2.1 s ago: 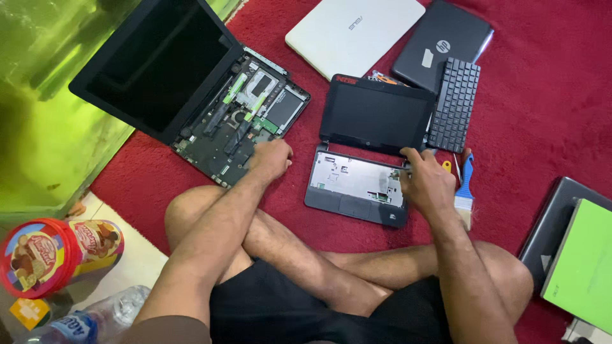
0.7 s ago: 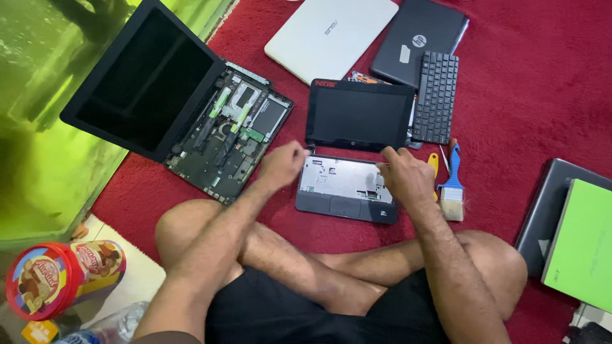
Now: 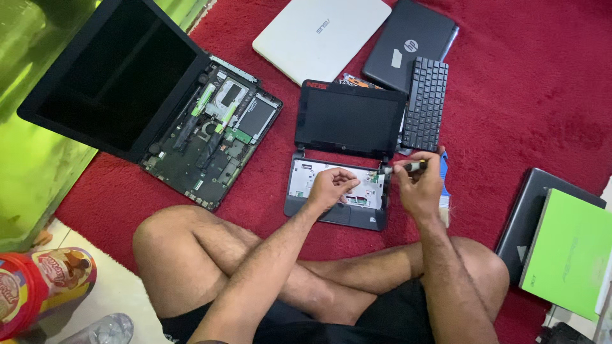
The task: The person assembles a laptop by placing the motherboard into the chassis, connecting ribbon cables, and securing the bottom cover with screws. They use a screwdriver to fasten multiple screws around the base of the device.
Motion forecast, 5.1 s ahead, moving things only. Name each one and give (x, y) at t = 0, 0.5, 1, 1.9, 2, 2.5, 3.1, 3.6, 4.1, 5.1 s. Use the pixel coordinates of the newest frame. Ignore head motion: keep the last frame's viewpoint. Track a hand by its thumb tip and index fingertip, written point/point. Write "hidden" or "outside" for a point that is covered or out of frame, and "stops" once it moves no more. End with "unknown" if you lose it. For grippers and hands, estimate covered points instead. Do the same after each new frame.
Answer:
black and silver screwdriver: (405, 168) (395, 172) (393, 173) (394, 168) (394, 168) (382, 169) (383, 166) (376, 168) (378, 165) hidden
left hand: (358, 182)/(355, 177) (355, 181)/(357, 178) (354, 181)/(357, 180) (360, 190)/(357, 167) (360, 190)/(357, 168) (360, 190)/(358, 168) (360, 192)/(358, 169) (351, 184)/(354, 164) (274, 162)/(278, 151) (263, 170)/(258, 172)
right hand: (396, 169)/(410, 157) (392, 170)/(409, 160) (389, 173)/(404, 161) (384, 168)/(393, 162) (385, 168)/(392, 162) (378, 172)/(378, 165) (375, 166)/(381, 158) (375, 159)/(377, 158) (377, 166)/(375, 151) (373, 167)/(368, 144)

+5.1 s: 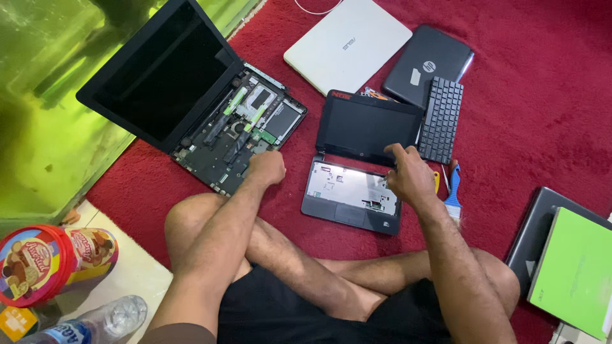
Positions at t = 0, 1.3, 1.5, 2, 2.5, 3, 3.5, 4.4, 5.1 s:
black and silver screwdriver: hidden (394, 171) (391, 172) (390, 171) (391, 170) (392, 167) (396, 168) (379, 165) (372, 166)
left hand: (284, 169)/(279, 171) (304, 170)/(302, 170) (303, 169)/(302, 168) (302, 171)/(302, 170) (303, 172)/(302, 171) (322, 168)/(324, 166) (346, 180)/(344, 173) stops
right hand: (390, 172)/(386, 150) (395, 172)/(392, 158) (393, 171)/(389, 147) (392, 170)/(392, 160) (390, 170)/(394, 159) (389, 173)/(389, 148) (393, 169)/(419, 150) (379, 167)/(399, 151) (372, 168)/(384, 153)

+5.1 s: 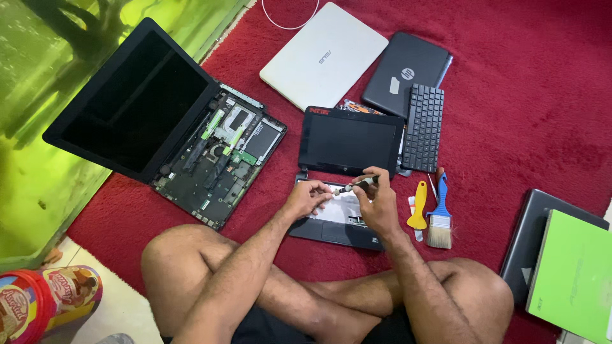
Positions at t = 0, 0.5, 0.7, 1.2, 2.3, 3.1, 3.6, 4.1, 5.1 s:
black and silver screwdriver: (356, 184) (347, 177) (345, 177) (341, 178) hidden hidden (331, 183) hidden hidden
left hand: (331, 196)/(331, 191) (317, 189)/(329, 174) (315, 193)/(330, 175) (315, 192)/(328, 174) (314, 183)/(321, 169) (265, 195)/(261, 191) (264, 188)/(259, 190) (264, 173)/(260, 182) (308, 196)/(310, 198)
right hand: (355, 187)/(366, 171) (349, 182)/(355, 168) (345, 182)/(350, 168) (342, 182)/(342, 169) (328, 179)/(332, 176) (332, 182)/(325, 164) (332, 183)/(324, 166) (330, 180)/(324, 170) (328, 181)/(324, 165)

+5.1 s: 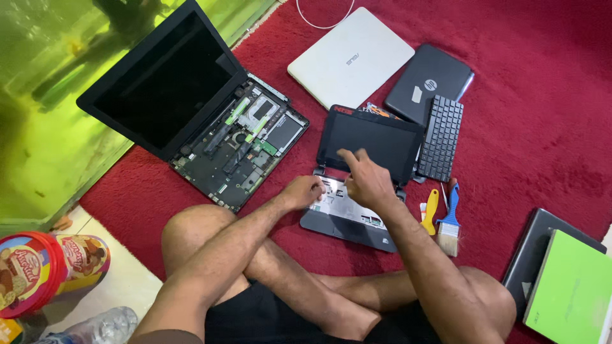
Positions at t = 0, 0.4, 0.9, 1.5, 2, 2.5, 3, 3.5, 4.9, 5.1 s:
black and silver screwdriver: hidden hidden (347, 168) (359, 185) (358, 186) (359, 185) (350, 182) (335, 181) hidden hidden
left hand: (322, 190)/(323, 193) (323, 192)/(323, 193) (322, 192)/(323, 192) (323, 193)/(324, 186) (324, 191)/(325, 188) (322, 195)/(326, 186) (318, 203)/(331, 185) (317, 196)/(326, 184) (297, 178)/(289, 182) (308, 180)/(303, 186)
right hand: (346, 176)/(344, 162) (348, 177)/(347, 168) (349, 182)/(343, 160) (358, 184)/(374, 177) (357, 185)/(374, 178) (355, 185)/(371, 177) (347, 185)/(356, 177) (330, 181)/(334, 170) (332, 187)/(322, 165) (332, 184)/(322, 167)

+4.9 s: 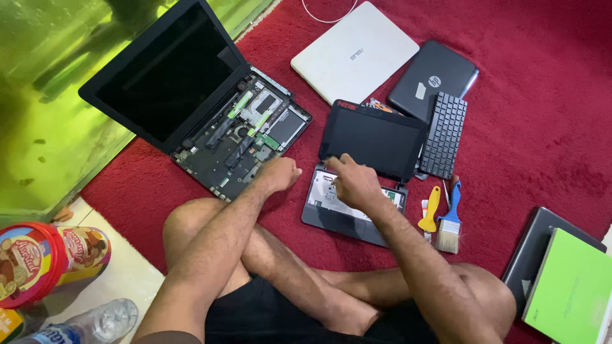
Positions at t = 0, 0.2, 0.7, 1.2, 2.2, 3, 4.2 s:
black and silver screwdriver: hidden hidden (340, 176) (356, 186) (351, 184) (331, 160) hidden
left hand: (299, 173)/(291, 178) (310, 176)/(305, 182) (319, 194)/(318, 192) (322, 191)/(325, 187) (320, 190)/(321, 187) (309, 179)/(322, 164) (279, 174)/(281, 176)
right hand: (334, 183)/(325, 161) (334, 180)/(325, 163) (339, 180)/(338, 158) (357, 188)/(376, 174) (353, 186)/(369, 175) (330, 165)/(331, 153) (320, 163)/(320, 157)

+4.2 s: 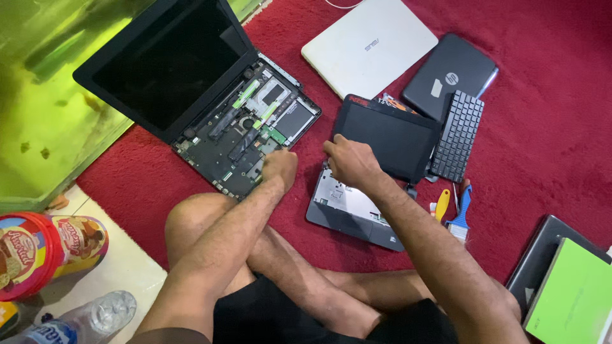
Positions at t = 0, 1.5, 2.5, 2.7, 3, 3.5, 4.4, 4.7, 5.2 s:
black and silver screwdriver: hidden hidden hidden hidden hidden (367, 165) (371, 178) (356, 184) (333, 193)
left hand: (285, 168)/(286, 170) (315, 188)/(309, 183) (316, 181)/(310, 185) (317, 182)/(311, 185) (318, 183)/(310, 182) (328, 177)/(329, 178) (332, 173)/(332, 171) (328, 171)/(325, 177) (315, 193)/(310, 195)
right hand: (330, 160)/(330, 154) (325, 165)/(319, 149) (323, 165)/(316, 143) (326, 162)/(325, 152) (324, 165)/(319, 149) (361, 164)/(375, 160) (376, 179)/(392, 175) (358, 184)/(371, 174) (329, 196)/(335, 188)

